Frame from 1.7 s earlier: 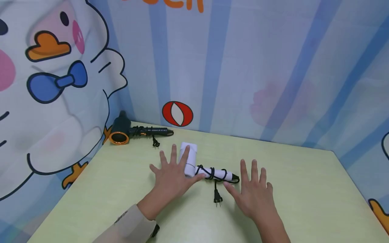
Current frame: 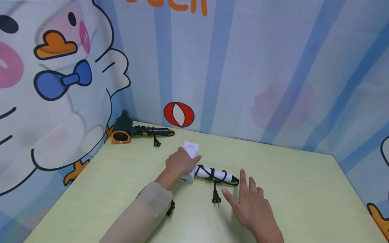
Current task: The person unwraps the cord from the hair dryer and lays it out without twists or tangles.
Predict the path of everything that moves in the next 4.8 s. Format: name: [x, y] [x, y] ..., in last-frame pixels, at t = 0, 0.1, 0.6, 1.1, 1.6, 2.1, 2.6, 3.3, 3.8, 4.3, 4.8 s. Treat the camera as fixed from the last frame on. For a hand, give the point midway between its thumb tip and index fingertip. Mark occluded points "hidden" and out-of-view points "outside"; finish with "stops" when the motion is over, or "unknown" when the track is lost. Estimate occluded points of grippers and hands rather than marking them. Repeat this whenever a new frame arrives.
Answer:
left hand: [191, 154] [191, 154] [191, 155] [191, 154] [190, 152] [190, 152] [188, 152] [185, 149] stops
right hand: [230, 175] [230, 175] [224, 173] [214, 178] [209, 185] [215, 184] [218, 189] [234, 187] [239, 177] [237, 167] [237, 164]

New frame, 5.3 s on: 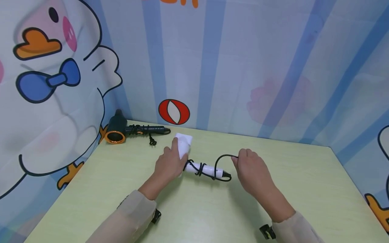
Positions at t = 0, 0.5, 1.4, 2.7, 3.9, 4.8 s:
white hair dryer: [189, 165] [185, 162] [183, 160] [185, 156] [181, 158] [180, 161]
black power cord with plug: [215, 171] [209, 170] [203, 171] [203, 171] [210, 171] [214, 174]
left hand: [182, 144] [178, 142] [176, 140] [177, 137] [173, 139] [173, 140]
right hand: [234, 160] [230, 166] [227, 180] [234, 176] [239, 170] [241, 161]

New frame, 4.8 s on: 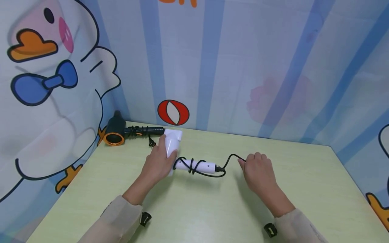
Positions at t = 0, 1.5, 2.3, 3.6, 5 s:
right hand: [241, 162] [244, 153] [242, 161] [239, 177] [240, 178]

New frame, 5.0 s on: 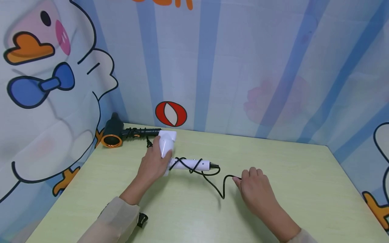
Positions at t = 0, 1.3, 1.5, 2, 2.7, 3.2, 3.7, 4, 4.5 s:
black power cord with plug: [207, 178] [214, 177] [215, 177] [217, 176] [217, 173] [217, 171] [217, 173] [218, 175] [217, 178]
right hand: [237, 179] [244, 166] [244, 164] [245, 160] [249, 151] [251, 147] [253, 148] [251, 150] [248, 158]

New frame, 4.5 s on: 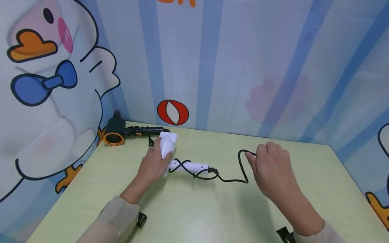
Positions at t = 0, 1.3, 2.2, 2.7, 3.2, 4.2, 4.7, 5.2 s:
black power cord with plug: [218, 177] [218, 181] [224, 177] [225, 178] stops
right hand: [250, 157] [256, 181] [265, 185] [270, 189] [274, 185] [276, 184] [269, 174] [257, 160]

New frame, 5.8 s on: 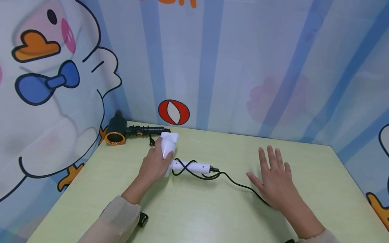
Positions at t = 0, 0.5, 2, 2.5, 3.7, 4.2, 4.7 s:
black power cord with plug: [228, 176] [228, 176] [227, 171] [227, 167] [225, 165] [225, 163] [224, 161]
right hand: [249, 157] [233, 162] [229, 174] [230, 171] [237, 158] [237, 154] [238, 150]

